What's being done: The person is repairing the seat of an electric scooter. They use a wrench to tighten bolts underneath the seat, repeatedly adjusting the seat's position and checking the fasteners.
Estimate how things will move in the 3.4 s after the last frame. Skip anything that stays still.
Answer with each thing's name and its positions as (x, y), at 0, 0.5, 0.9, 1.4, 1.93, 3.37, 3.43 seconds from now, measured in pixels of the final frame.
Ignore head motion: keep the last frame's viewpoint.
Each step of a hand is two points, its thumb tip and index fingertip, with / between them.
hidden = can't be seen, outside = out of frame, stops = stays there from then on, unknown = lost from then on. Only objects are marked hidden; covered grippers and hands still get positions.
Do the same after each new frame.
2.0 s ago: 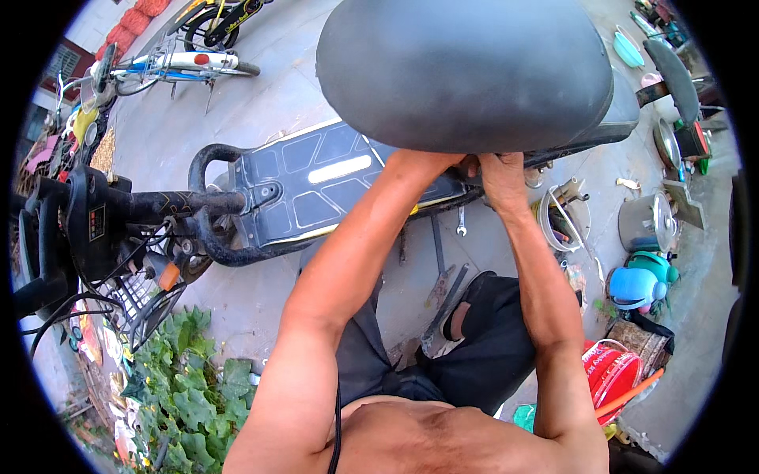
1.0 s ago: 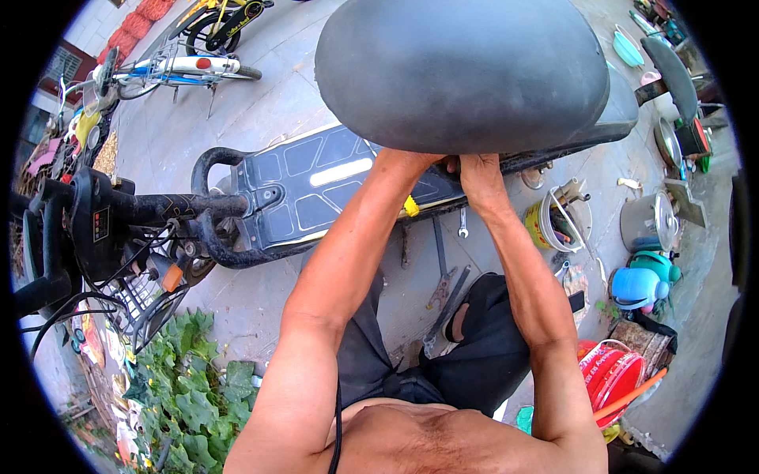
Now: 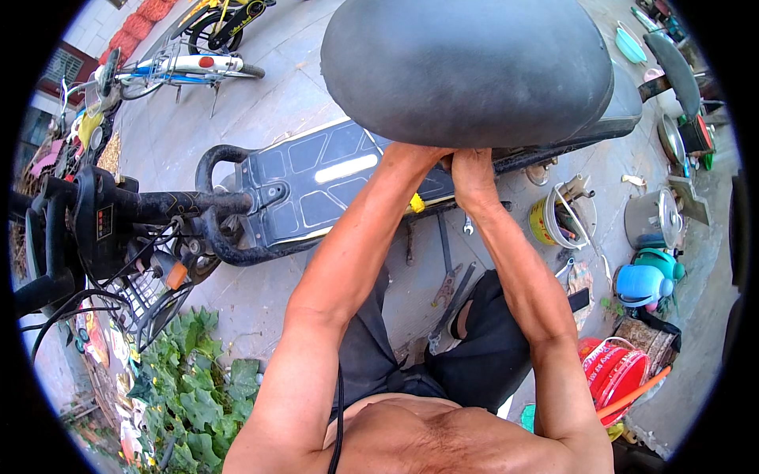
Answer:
black padded scooter seat: (467, 65) (467, 65) (467, 65) (462, 57) (484, 53) stops
rusty open-end wrench: hidden hidden hidden (486, 163) (599, 140) (615, 98) (618, 104)
left hand: (469, 129)/(460, 91) (465, 121)/(450, 88) (456, 126)/(445, 97) (390, 80)/(385, 60) (295, 37)/(341, 26) stops
right hand: (457, 121)/(448, 130) (443, 125)/(434, 123) (449, 131)/(434, 151) (476, 152)/(467, 168) (605, 134)/(571, 128) (610, 92)/(577, 96) (610, 92)/(576, 96)

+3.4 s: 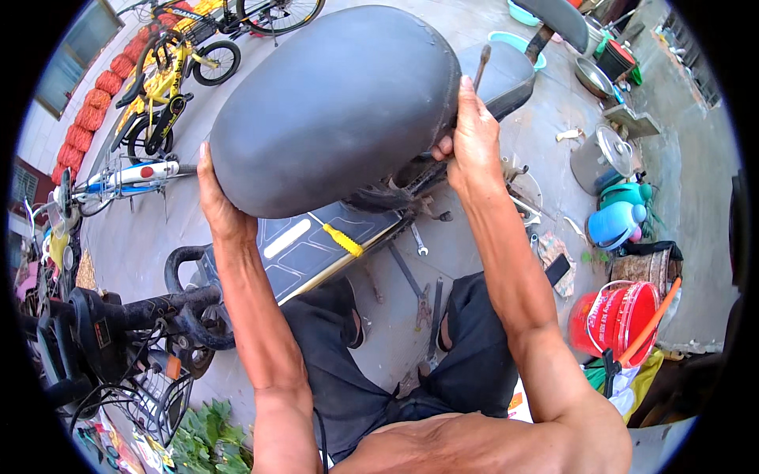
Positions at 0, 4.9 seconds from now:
right hand: (464, 76)/(437, 96) (379, 154)/(381, 149)

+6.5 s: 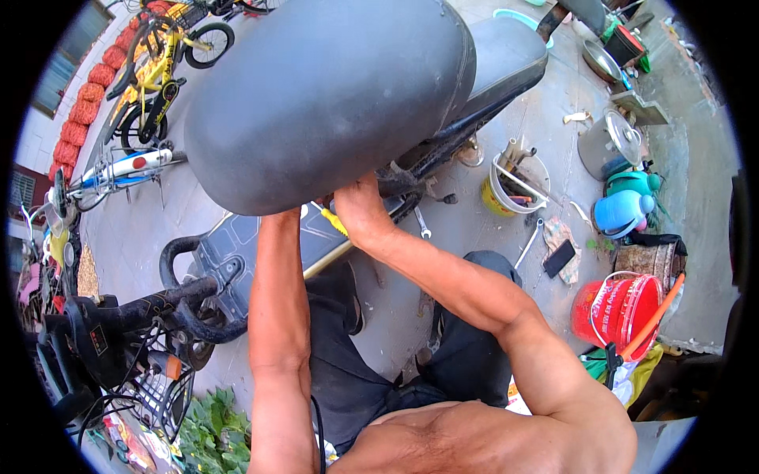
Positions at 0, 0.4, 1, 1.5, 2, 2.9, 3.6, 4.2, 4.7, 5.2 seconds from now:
rusty open-end wrench: hidden hidden (396, 176) (498, 79) (478, 50) (497, 98) (404, 164) hidden hidden hidden
left hand: (271, 142)/(275, 124) (281, 141)/(283, 126) (271, 136)/(279, 117) (171, 150)/(197, 118) (179, 144)/(206, 113) (241, 136)/(241, 120) unknown
right hand: (330, 160)/(322, 176) (336, 180)/(332, 190) (386, 178)/(387, 200) (500, 71)/(456, 87) (467, 43)/(439, 69) (494, 90)/(453, 110) (385, 151)/(385, 158) (382, 142)/(384, 154) (387, 145)/(389, 137) (385, 141)/(383, 138)

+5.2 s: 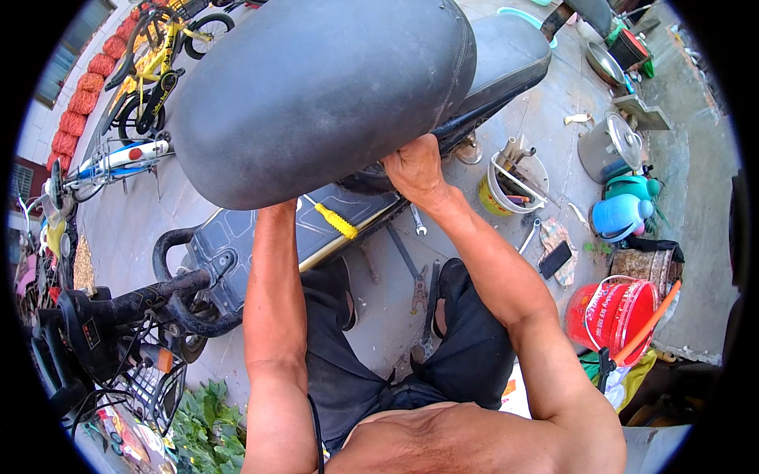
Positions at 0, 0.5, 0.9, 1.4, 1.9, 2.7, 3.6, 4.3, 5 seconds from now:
right hand: (380, 139)/(379, 135) (378, 136)/(376, 131) (381, 131)/(381, 125) (371, 135)/(371, 126) (371, 132)/(371, 115) (374, 141)/(370, 134) (347, 151)/(344, 160) (340, 150)/(344, 167) (341, 147)/(342, 154)

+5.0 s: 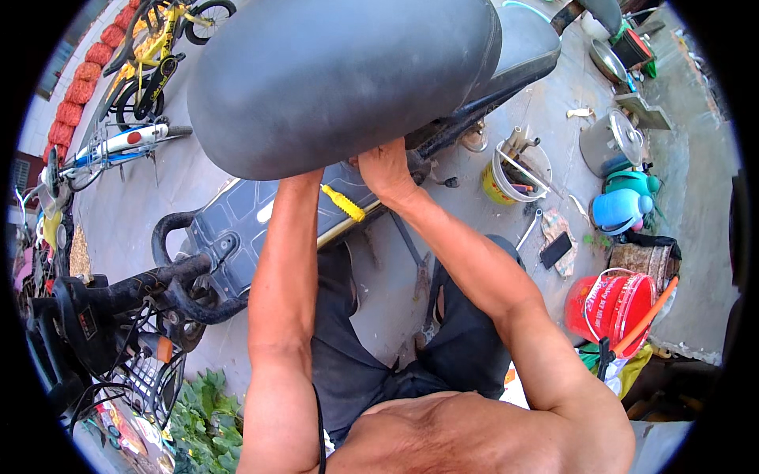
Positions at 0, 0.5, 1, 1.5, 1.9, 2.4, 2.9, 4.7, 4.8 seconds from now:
black padded scooter seat: (343, 76) (342, 80) (342, 71) (342, 65) (345, 56) (346, 54) (340, 59) (336, 72) (337, 72)
rusty open-end wrench: hidden hidden hidden (533, 112) (506, 40) (508, 42) (503, 69) hidden hidden
left hand: (295, 105)/(290, 82) (297, 104)/(294, 81) (287, 110)/(280, 86) (160, 126)/(206, 90) (178, 106)/(209, 78) (176, 104)/(216, 80) (208, 112)/(229, 92) (285, 115)/(280, 94) (287, 115)/(281, 94)
right hand: (354, 127)/(355, 135) (343, 131)/(337, 141) (358, 157)/(357, 184) (529, 106)/(484, 105) (491, 28)/(450, 57) (491, 25)/(453, 60) (514, 74)/(462, 90) (382, 128)/(385, 125) (383, 127)/(385, 124)

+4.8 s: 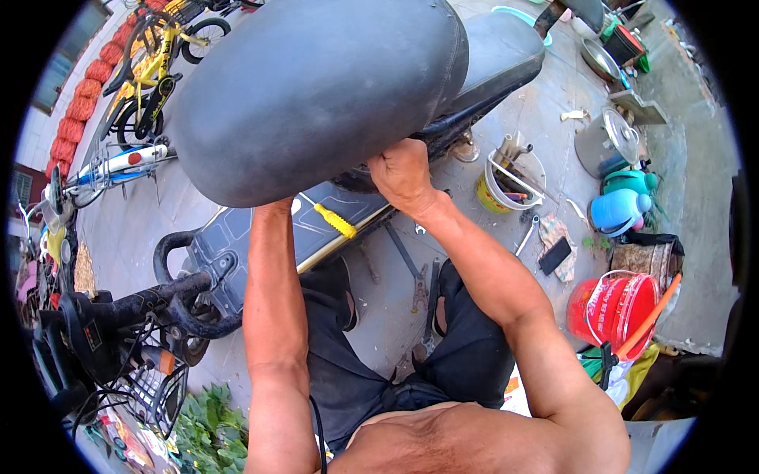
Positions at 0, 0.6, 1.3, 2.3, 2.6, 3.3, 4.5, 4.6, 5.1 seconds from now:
left hand: (273, 139)/(267, 118) (278, 143)/(269, 121) (260, 141)/(263, 122) (301, 132)/(290, 115) (300, 131)/(292, 115) (293, 133)/(286, 116) (300, 137)/(289, 119) (304, 136)/(293, 117) (305, 146)/(290, 124)
right hand: (363, 146)/(365, 143) (364, 144)/(362, 141) (379, 132)/(382, 128) (368, 131)/(367, 116) (371, 133)/(365, 118) (361, 143)/(359, 131) (413, 122)/(418, 115) (413, 119)/(418, 117) (383, 142)/(388, 145)

